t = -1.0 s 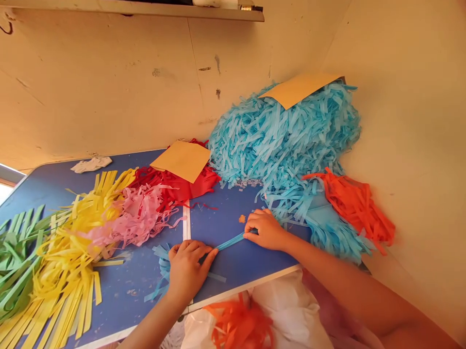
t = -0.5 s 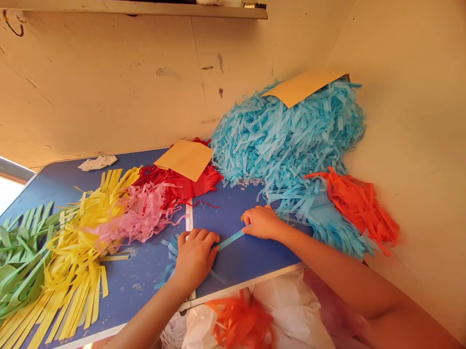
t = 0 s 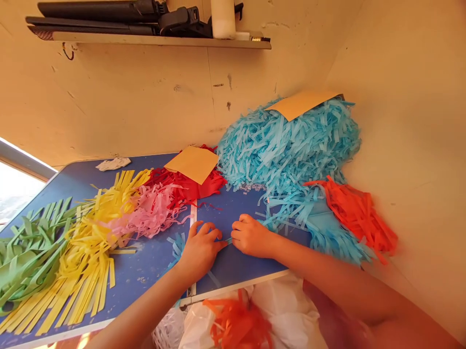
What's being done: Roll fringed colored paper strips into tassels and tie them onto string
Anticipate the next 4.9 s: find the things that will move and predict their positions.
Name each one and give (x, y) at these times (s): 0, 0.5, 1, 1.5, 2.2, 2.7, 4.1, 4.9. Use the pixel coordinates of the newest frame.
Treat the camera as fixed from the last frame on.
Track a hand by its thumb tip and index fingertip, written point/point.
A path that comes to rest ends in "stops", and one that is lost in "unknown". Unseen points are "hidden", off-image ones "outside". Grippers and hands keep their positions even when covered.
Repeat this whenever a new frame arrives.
light blue fringed paper strip: (229, 240) (228, 241) (232, 240) (236, 236) (252, 308) (237, 319) (241, 281) (240, 306)
left hand: (221, 243)/(228, 246) (221, 242)/(225, 244) (217, 245)/(216, 248) (220, 242)/(230, 242) (217, 278)/(233, 279) (232, 286)/(238, 288) (235, 283)/(239, 291) (246, 296)/(252, 304)
right hand: (231, 238)/(237, 241) (236, 237)/(237, 240) (246, 233)/(248, 236) (246, 233)/(247, 233) (232, 280)/(232, 288) (240, 279)/(242, 277) (246, 280)/(248, 275) (257, 292)/(254, 294)

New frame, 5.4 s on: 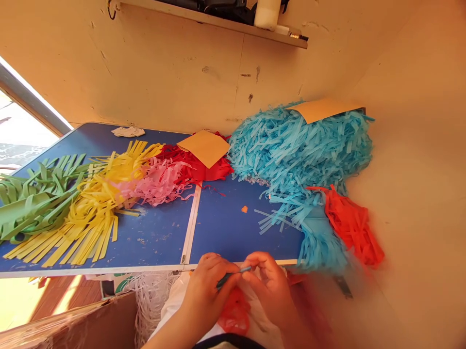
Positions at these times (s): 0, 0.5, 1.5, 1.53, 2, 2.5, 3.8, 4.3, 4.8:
light blue fringed paper strip: (229, 277) (228, 278) (230, 310) (230, 312) (230, 317) (239, 291) (242, 314) (205, 294) (221, 299)
white string: hidden hidden hidden hidden (313, 317) (363, 313) (254, 287) (357, 305) hidden
left hand: (236, 270)/(238, 276) (237, 273)/(241, 276) (256, 290)/(248, 296) (257, 289)/(249, 295) (284, 301)/(275, 308) (252, 270)/(251, 278) (252, 296)/(249, 294) (255, 301)/(258, 310) (212, 191)/(217, 191)
right hand: (245, 271)/(246, 263) (249, 273)/(246, 281) (282, 307)/(278, 304) (281, 306)/(278, 305) (351, 322)/(343, 323) outside (264, 303)/(256, 288) unknown

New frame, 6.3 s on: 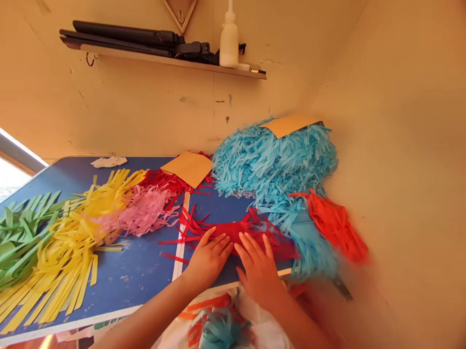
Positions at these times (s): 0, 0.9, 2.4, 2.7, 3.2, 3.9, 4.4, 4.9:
red fringed paper strip: (233, 235) (221, 254) (226, 249) (224, 249) (222, 249) (221, 252) (229, 250) (224, 247)
left hand: (228, 253)/(234, 248) (204, 272)/(212, 270) (214, 268)/(217, 259) (208, 254)/(216, 253) (209, 255)/(214, 256) (207, 248)/(206, 257) (208, 246)/(211, 248) (215, 249)/(216, 250)
right hand: (243, 263)/(237, 250) (240, 259)/(235, 261) (239, 263)/(233, 260) (243, 247)/(235, 246) (235, 248)/(234, 253) (236, 243)/(243, 249) (246, 232)/(246, 230) (232, 243)/(234, 248)

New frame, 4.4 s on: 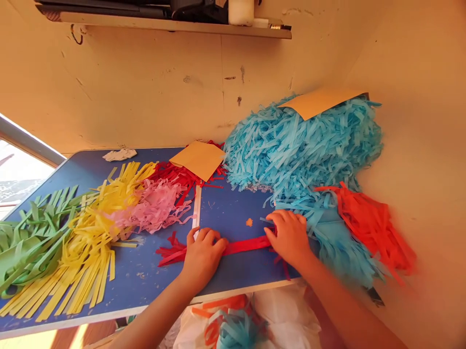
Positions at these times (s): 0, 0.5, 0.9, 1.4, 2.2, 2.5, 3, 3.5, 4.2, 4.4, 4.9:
red fringed paper strip: (245, 245) (239, 244) (238, 245) (236, 246) (232, 246) (229, 246) (232, 247) (236, 250) (240, 248) (235, 249) (247, 302)
left hand: (222, 243)/(225, 244) (230, 247)/(231, 247) (220, 252)/(227, 250) (216, 249)/(216, 255) (220, 250)/(229, 251) (223, 249)/(228, 250) (222, 249)/(226, 250) (220, 255)/(219, 257) (224, 253)/(233, 252) (229, 253)/(235, 253) (223, 280)/(236, 284)
right hand: (264, 229)/(263, 226) (248, 240)/(250, 245) (252, 243)/(250, 248) (254, 241)/(256, 246) (240, 248)/(242, 251) (237, 242)/(241, 246) (242, 240)/(243, 244) (251, 244)/(253, 246) (249, 243)/(249, 242) (239, 247)/(241, 253) (235, 286)/(233, 298)

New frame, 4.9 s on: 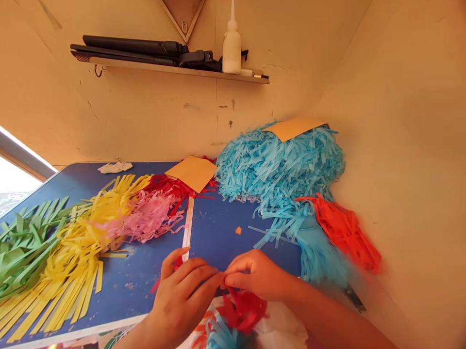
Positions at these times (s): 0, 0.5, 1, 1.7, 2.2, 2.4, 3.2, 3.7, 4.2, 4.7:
red fringed paper strip: (234, 299) (224, 326) (212, 314) (217, 329) outside (250, 342) (264, 336) (253, 338) outside (247, 336)
left hand: (214, 279)/(225, 282) (220, 294)/(230, 293) (211, 294)/(215, 299) (227, 287)/(226, 294) (248, 317)/(253, 320) (254, 320)/(259, 325) (259, 330)/(268, 332) (260, 329)/(258, 337) outside (279, 327)/(275, 336)
right hand: (224, 285)/(222, 298) (226, 291)/(227, 284) (230, 242)/(227, 246) (237, 282)/(231, 283) (263, 313)/(260, 307) (265, 317)/(260, 315) (272, 321)/(268, 331) (289, 327)/(285, 332) (300, 341)/(297, 346) outside

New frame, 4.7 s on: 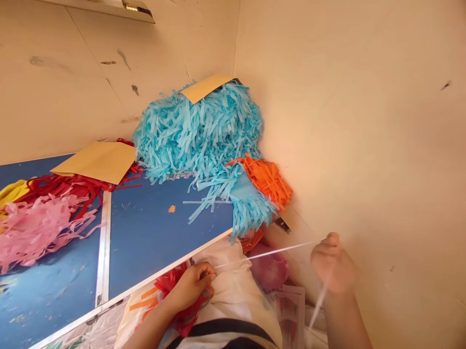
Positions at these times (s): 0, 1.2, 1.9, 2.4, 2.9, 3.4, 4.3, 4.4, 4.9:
red fringed paper strip: (182, 296) (167, 313) (172, 314) (175, 319) (189, 287) (165, 301) (165, 301) hidden hidden
white string: (273, 252) (178, 278) (180, 280) (223, 271) (208, 241) (220, 191) stops
pink fringed paper strips: (36, 230) (36, 230) (36, 230) (36, 230) (36, 230) (36, 230) (39, 238) (36, 238) (11, 255)
left hand: (214, 274)/(212, 282) (154, 285)/(155, 289) (155, 288)/(157, 291) (167, 286)/(170, 286) (184, 294)/(184, 292) (122, 257)/(130, 256) (16, 244)/(8, 252) outside outside
right hand: (338, 242)/(333, 239) (175, 277)/(172, 291) (173, 281)/(172, 292) (175, 283)/(165, 284) (193, 256)/(196, 261) unknown

